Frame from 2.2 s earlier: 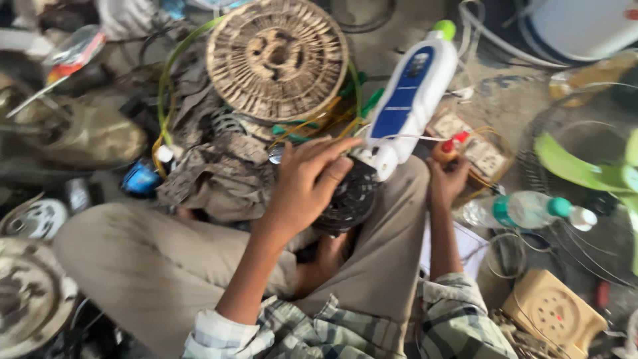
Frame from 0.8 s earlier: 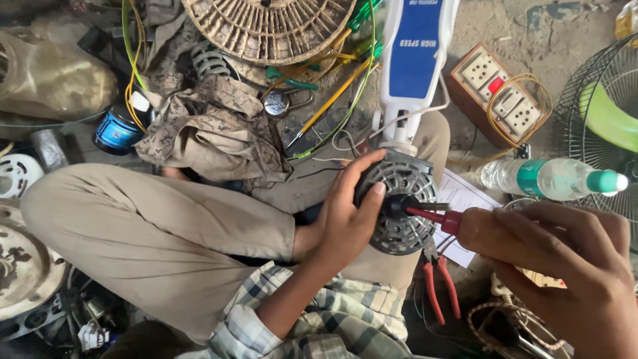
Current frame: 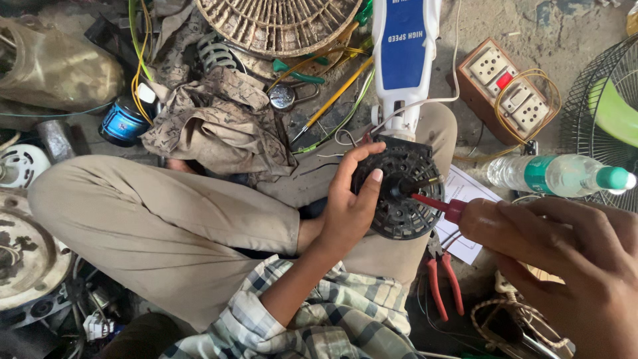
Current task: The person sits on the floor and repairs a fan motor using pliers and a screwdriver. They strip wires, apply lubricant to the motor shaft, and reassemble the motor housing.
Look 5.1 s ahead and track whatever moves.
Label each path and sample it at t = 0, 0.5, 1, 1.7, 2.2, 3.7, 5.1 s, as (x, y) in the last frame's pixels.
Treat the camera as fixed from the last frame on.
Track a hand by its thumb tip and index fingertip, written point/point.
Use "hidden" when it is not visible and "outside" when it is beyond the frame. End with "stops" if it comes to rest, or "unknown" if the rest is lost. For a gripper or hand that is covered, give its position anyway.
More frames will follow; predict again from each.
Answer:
white and blue pedestal fan body with black motor: (402, 102) (404, 103) (402, 99) (399, 102) (400, 102) (388, 121) (441, 156)
oil bottle with red nozzle: (488, 222) (485, 221) (485, 220) (511, 233) (509, 230) hidden hidden
left hand: (379, 172)/(381, 149) (382, 176)/(382, 156) (380, 175)/(381, 157) (376, 175)/(378, 160) (369, 183)/(367, 173) (398, 192)/(389, 163) (486, 90)/(496, 74)
right hand: (500, 250)/(491, 213) (500, 252)/(487, 216) (501, 255)/(489, 216) (517, 267)/(529, 215) (493, 243)/(525, 231) (377, 79)/(388, 81) (527, 164)/(564, 113)

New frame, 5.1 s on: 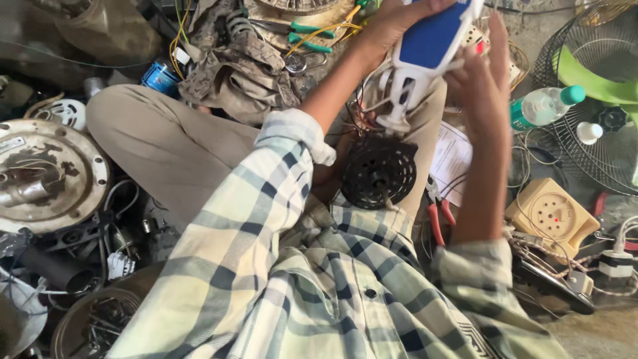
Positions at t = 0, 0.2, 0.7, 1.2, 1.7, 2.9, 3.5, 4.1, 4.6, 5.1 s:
white and blue pedestal fan body with black motor: (412, 78) (407, 72) (403, 73) (393, 75) (390, 78) (405, 83) stops
oil bottle with red nozzle: hidden (490, 182) (490, 182) (490, 182) hidden (453, 163) (449, 156) (455, 158) stops
left hand: (434, 8)/(443, 6) (425, 4)/(429, 3) (422, 12)/(426, 17) (404, 17)/(407, 27) (401, 25)/(403, 33) (420, 22)/(426, 29) stops
right hand: (470, 56)/(494, 24) (493, 154)/(492, 141) (401, 180)/(394, 159) (402, 147)/(390, 138) (491, 150)/(498, 138) (468, 175)/(453, 139) (467, 167)/(450, 138) (488, 170)/(458, 141) (478, 167)/(459, 143) (475, 164)/(460, 140)

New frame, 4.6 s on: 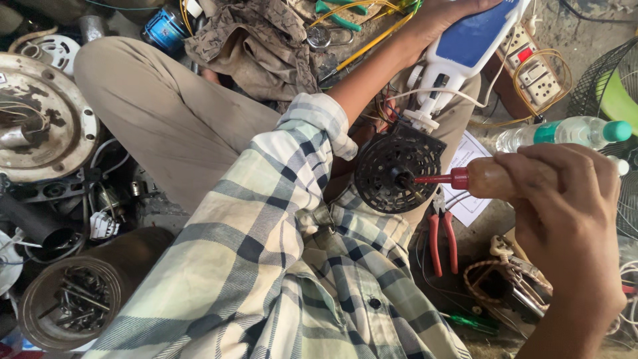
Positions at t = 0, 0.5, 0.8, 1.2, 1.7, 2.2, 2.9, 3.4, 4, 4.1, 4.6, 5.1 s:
white and blue pedestal fan body with black motor: (446, 75) (447, 76) (445, 75) (445, 77) (447, 75) (441, 70) (431, 68) (443, 46) (424, 45) (421, 48) (428, 45) (426, 36)
oil bottle with red nozzle: (490, 178) (492, 177) (485, 174) (485, 175) (501, 171) (521, 204) (569, 153) stops
red-handled pliers: (442, 225) (442, 225) (442, 225) (442, 225) (442, 225) (442, 225) hidden hidden (446, 255) (461, 255) (492, 80) (480, 66)
left hand: (487, 7)/(495, 15) (487, 6)/(493, 16) (490, 6)/(497, 15) (488, 8)/(495, 16) (489, 5)/(496, 14) (477, 4)/(477, 16) (458, 5)/(458, 19) (424, 61)/(434, 88) (392, 39)/(428, 80) (395, 41)/(427, 80) (403, 39)/(427, 78) (401, 37)/(423, 75)
right hand: (516, 194)/(504, 164) (513, 189)/(506, 160) (513, 186)/(501, 163) (514, 193)/(500, 159) (519, 190)/(520, 154) (503, 205)/(539, 205) (428, 154)/(425, 129) (449, 135)/(449, 126) (434, 253)/(432, 252) (446, 263)/(443, 255) (487, 91)/(471, 44) (489, 83)/(462, 39)

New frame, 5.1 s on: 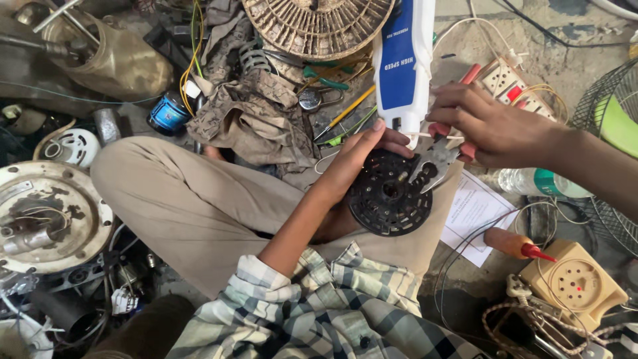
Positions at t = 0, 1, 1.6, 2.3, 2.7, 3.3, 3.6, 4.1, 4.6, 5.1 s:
white and blue pedestal fan body with black motor: (401, 116) (402, 129) (417, 113) (387, 127) (392, 135) (390, 126) (391, 122) (384, 126) (384, 133) (393, 142)
red-handled pliers: (454, 140) (461, 247) (364, 126) (453, 223) (341, 148) (463, 230) (407, 146) (443, 232) (438, 241) (448, 261)
left hand: (377, 121)/(405, 145) (382, 155)/(387, 152) (371, 159)/(376, 152) (376, 159)/(378, 157) (353, 180)/(357, 172) (390, 169)/(386, 158) (388, 173)/(382, 161) (378, 167)/(377, 160) (398, 87)/(390, 78) (413, 96)/(414, 85)
right hand: (466, 149)/(433, 118) (447, 263)/(476, 252) (363, 126)/(346, 118) (450, 236)/(460, 213) (345, 155)/(331, 144) (456, 241)/(465, 221) (409, 142)/(395, 126) (433, 243)/(460, 225) (432, 256)/(447, 233) (449, 268)/(455, 245)

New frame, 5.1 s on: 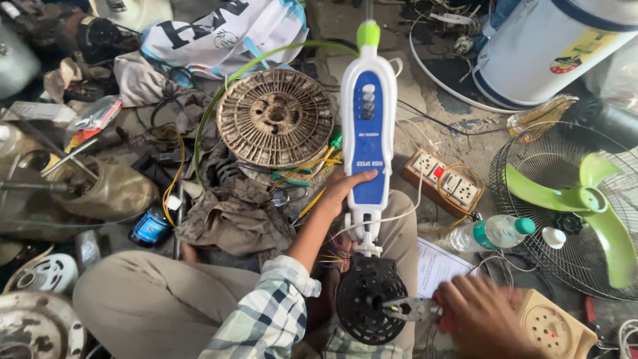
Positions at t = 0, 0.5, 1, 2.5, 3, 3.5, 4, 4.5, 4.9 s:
white and blue pedestal fan body with black motor: (367, 212) (364, 200) (354, 197) (368, 198) (365, 201) (364, 202) (361, 203) (372, 200) (358, 197)
red-handled pliers: (439, 313) (420, 256) (456, 301) outside (384, 270) (399, 351) (392, 258) (409, 224) (458, 344)
left hand: (373, 176)/(373, 168) (364, 163)/(351, 147) (351, 158)/(332, 151) (371, 164)/(352, 155) (367, 165)/(345, 156) (365, 165)/(354, 157) (361, 164)/(361, 160) (370, 164)/(364, 156) (350, 165)/(355, 165)
right hand: (440, 318)/(438, 293) (414, 268)/(406, 257) (464, 306)/(463, 286) (404, 336)/outside (398, 239)/(384, 244) (401, 349)/outside (386, 291)/(393, 294) (438, 235)/(423, 210) (443, 325)/(451, 337)

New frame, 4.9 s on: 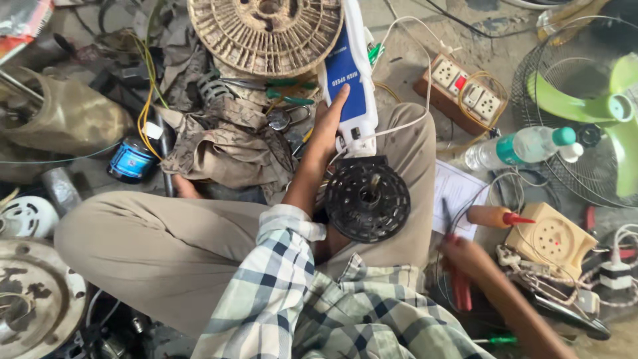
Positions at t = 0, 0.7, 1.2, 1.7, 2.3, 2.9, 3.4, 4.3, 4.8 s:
white and blue pedestal fan body with black motor: (356, 126) (362, 129) (372, 138) (361, 145) (336, 140) (349, 181) (351, 178) (363, 184) (366, 174)
red-handled pliers: (457, 264) (450, 272) (445, 279) (445, 279) (445, 279) (445, 279) (445, 279) (440, 268) (504, 303)
left hand: (345, 88)/(351, 88) (355, 91)/(355, 88) (377, 94)/(364, 83) (359, 99)/(345, 88) (322, 100)/(301, 90) (408, 269)/(414, 247) (405, 266)/(401, 258) (422, 263)/(421, 247) (427, 257)/(420, 243)
right hand: (439, 246)/(445, 255) (398, 205)/(405, 198) (395, 234)/(406, 227) (394, 255)/(399, 243) (424, 249)/(416, 240) (469, 229)/(443, 219) (436, 246)/(419, 239) (427, 258)/(438, 251) (497, 333)/(453, 273)

